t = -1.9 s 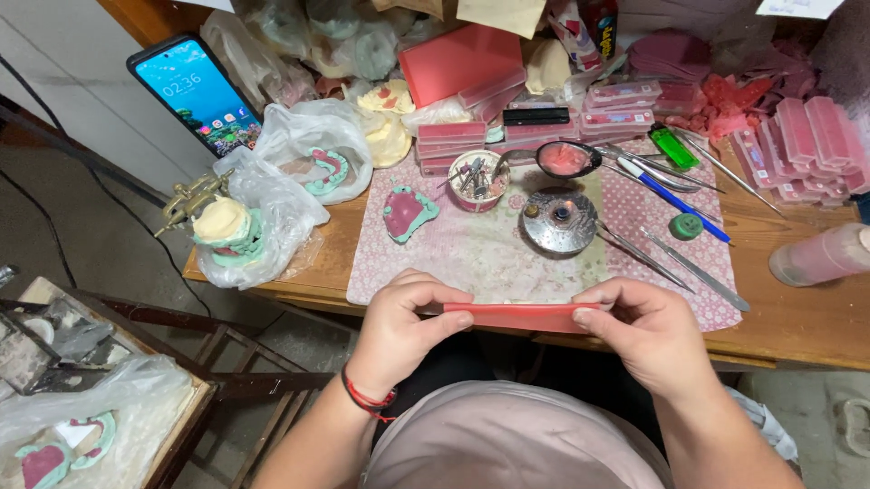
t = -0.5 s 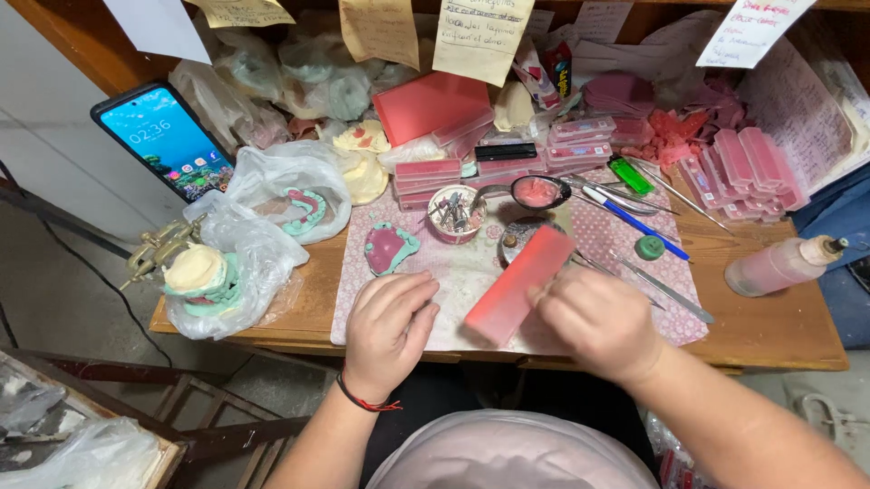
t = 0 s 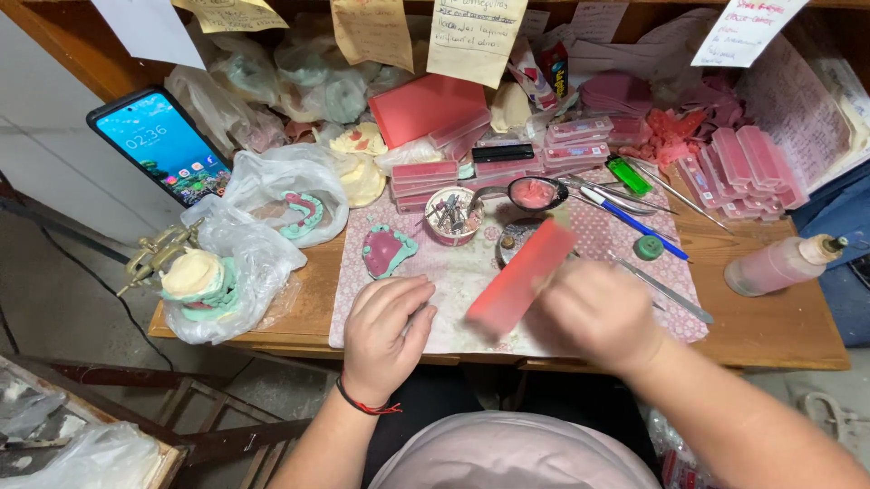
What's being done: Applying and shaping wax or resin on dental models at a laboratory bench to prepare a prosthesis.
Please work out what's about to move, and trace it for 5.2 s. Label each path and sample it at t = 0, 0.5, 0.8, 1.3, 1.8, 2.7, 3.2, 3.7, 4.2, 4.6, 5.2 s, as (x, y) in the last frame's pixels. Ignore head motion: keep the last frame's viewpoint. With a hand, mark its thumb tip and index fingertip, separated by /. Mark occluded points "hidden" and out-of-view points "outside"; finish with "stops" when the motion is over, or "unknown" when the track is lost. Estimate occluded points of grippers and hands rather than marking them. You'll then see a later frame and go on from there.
long pink wax strip: (521, 280) (578, 227) (493, 320) (457, 336) (455, 324) (461, 337) (473, 347) (496, 345) (512, 340) (584, 223) (522, 266)
left hand: (433, 302)/(435, 288) (433, 302)/(436, 287) (442, 308)/(451, 279) (449, 329)/(455, 312) (450, 327)/(445, 323) (441, 349)/(446, 337) (440, 356)/(437, 334) (455, 358)/(454, 331) (479, 350)/(487, 342) (452, 334)/(458, 323) (452, 346)/(450, 341)
right hand: (536, 288)/(549, 301) (593, 229)/(607, 249) (504, 325)/(508, 326) (468, 330)/(458, 313) (473, 324)/(473, 319) (487, 339)/(475, 318) (507, 349)/(502, 332) (538, 338)/(529, 319) (539, 339)/(521, 320) (612, 217)/(611, 219) (539, 268)/(545, 262)

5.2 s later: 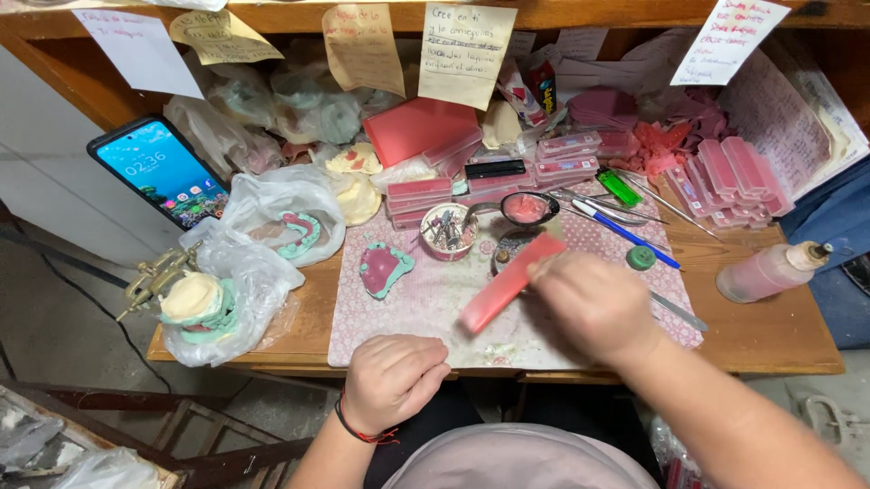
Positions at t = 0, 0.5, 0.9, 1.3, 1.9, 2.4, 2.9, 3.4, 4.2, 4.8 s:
long pink wax strip: (513, 283) (514, 280) (583, 228) (498, 302) (506, 287) (554, 243) (428, 335) (426, 336) (430, 341) (450, 336)
left hand: (447, 364)/(444, 359) (444, 363)/(441, 358) (443, 364)/(440, 359) (431, 334)/(416, 299) (426, 322)/(343, 264) (430, 349)/(361, 281) (382, 367)/(351, 312) (415, 340)/(408, 335) (411, 348)/(409, 345) (436, 345)/(430, 325)
right hand: (529, 283)/(535, 277) (534, 278)/(537, 272) (606, 221)/(613, 233) (512, 298)/(518, 294) (525, 282)/(532, 283) (576, 232)/(586, 245) (461, 330)/(453, 331) (442, 333)/(450, 333) (464, 342)/(450, 341) (468, 346)/(456, 315)

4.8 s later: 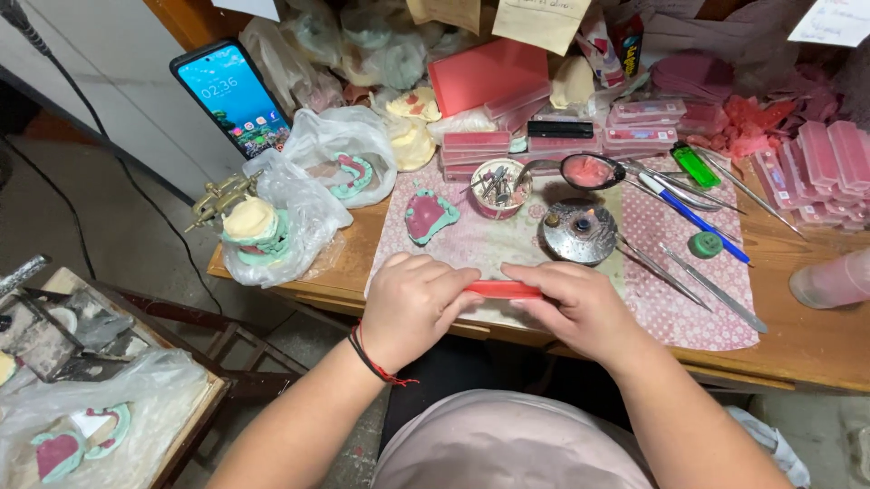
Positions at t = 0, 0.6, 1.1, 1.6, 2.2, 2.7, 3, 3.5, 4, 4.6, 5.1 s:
long pink wax strip: (496, 289) (508, 294) (515, 296) (522, 297) (516, 287) (513, 301) (516, 300) (523, 310) (530, 314) (528, 312) (538, 303)
left hand: (481, 294)/(478, 275) (516, 300)/(504, 289) (519, 304)/(501, 291) (513, 304)/(506, 288) (486, 296)/(489, 275) (514, 311)/(516, 291) (515, 306)/(505, 299) (527, 322)/(526, 301) (521, 328)/(515, 308) (512, 326)/(500, 307) (527, 316)/(529, 276)
right hand: (512, 302)/(505, 270) (517, 298)/(506, 285) (525, 295)/(515, 285) (531, 297)/(529, 286) (552, 289)/(548, 281) (535, 311)/(528, 295) (518, 309)/(525, 284) (530, 320)/(561, 318) (545, 324)/(584, 323) (554, 327)/(596, 321) (571, 317)/(579, 306)

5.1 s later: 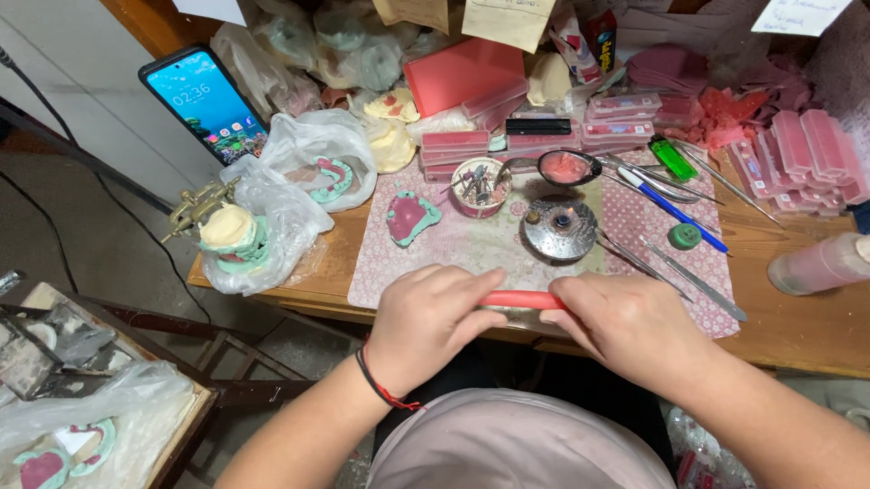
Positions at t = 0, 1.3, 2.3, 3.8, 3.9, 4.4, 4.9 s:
long pink wax strip: (517, 300) (546, 313) (538, 318) (569, 305) (576, 305) (547, 290) (498, 278)
green dental model with pink palate: (411, 217) (411, 217) (411, 217) (411, 217) (411, 217) (420, 254) (433, 273)
left hand: (505, 314)/(505, 274) (522, 322)/(508, 305) (526, 332)/(516, 314) (409, 258)/(408, 244) (367, 233)/(395, 192) (427, 284)/(419, 227) (442, 303)/(431, 257)
right hand: (550, 313)/(558, 301) (572, 326)/(592, 315) (569, 337)/(557, 306) (598, 328)/(580, 295) (598, 320)/(590, 299) (562, 306)/(545, 272) (509, 287)/(486, 271)

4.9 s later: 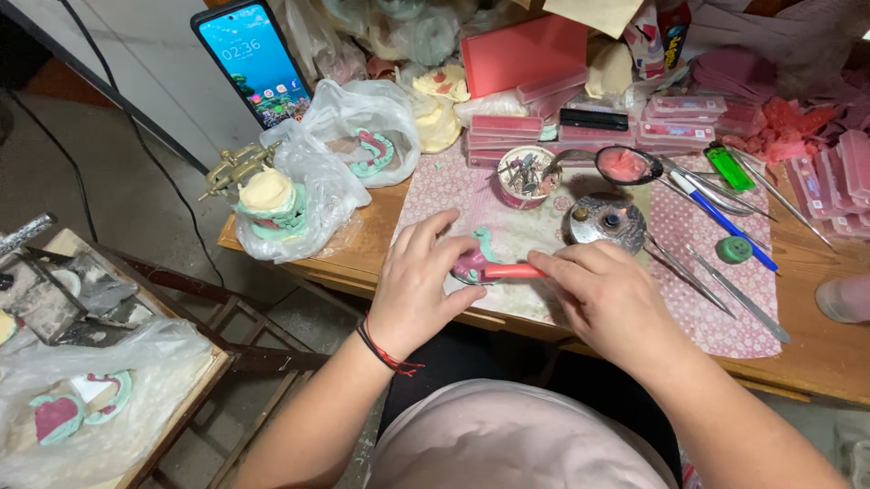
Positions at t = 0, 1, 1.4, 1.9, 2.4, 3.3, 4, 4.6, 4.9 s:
long pink wax strip: (544, 272) (546, 271) (575, 284) (692, 318) (694, 315) (696, 309) (692, 303) (719, 303) (719, 303)
short pink wax piece: hidden hidden hidden hidden hidden hidden hidden (615, 292) (588, 288)
green dental model with pink palate: (473, 259) (474, 248) (478, 255) (460, 236) stops
flat metal wax knife: (741, 296) (741, 296) (741, 296) (741, 296) (728, 284) (658, 328) (644, 327) (656, 303) (655, 290)
left hand: (480, 291)/(476, 243) (488, 277)/(486, 260) (486, 276)/(483, 253) (637, 324)/(641, 303) (636, 314)/(634, 301) (649, 311)/(627, 314) (640, 312)/(620, 313) (622, 296)/(623, 293) (599, 295)/(604, 274)
right hand: (554, 282)/(532, 263) (503, 275)/(503, 265) (528, 286)/(528, 278) (646, 319)/(642, 313) (758, 312)/(758, 297) (671, 374)/(668, 329) (660, 384)/(651, 336) (668, 329)/(671, 322) (641, 310)/(638, 299)

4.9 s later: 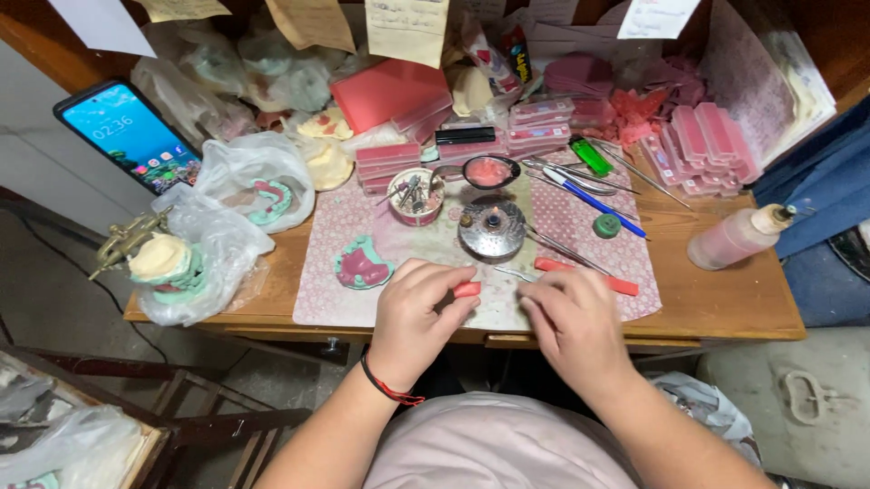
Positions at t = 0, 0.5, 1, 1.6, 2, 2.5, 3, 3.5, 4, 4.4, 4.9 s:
short pink wax piece: (465, 289) (442, 293) (443, 293) (444, 289) (487, 229) (506, 212) (369, 270) stops
flat metal wax knife: (527, 278) (471, 281) stops
left hand: (477, 293)/(474, 274) (455, 295)/(450, 282) (458, 294)/(449, 285) (448, 291)/(445, 277) (410, 295)/(371, 247) (341, 294)/(302, 261) (368, 291)/(349, 261) (370, 287)/(355, 267) (369, 282)/(356, 270) stops
right hand: (522, 299)/(518, 289) (456, 285)/(450, 302) (454, 287)/(456, 309) (448, 296)/(442, 274) (491, 237)/(493, 223) (515, 216)/(517, 204) (377, 271)/(373, 262) (375, 275)/(371, 267) (370, 277)/(367, 269) (374, 280)/(374, 273) (375, 280)/(376, 274)

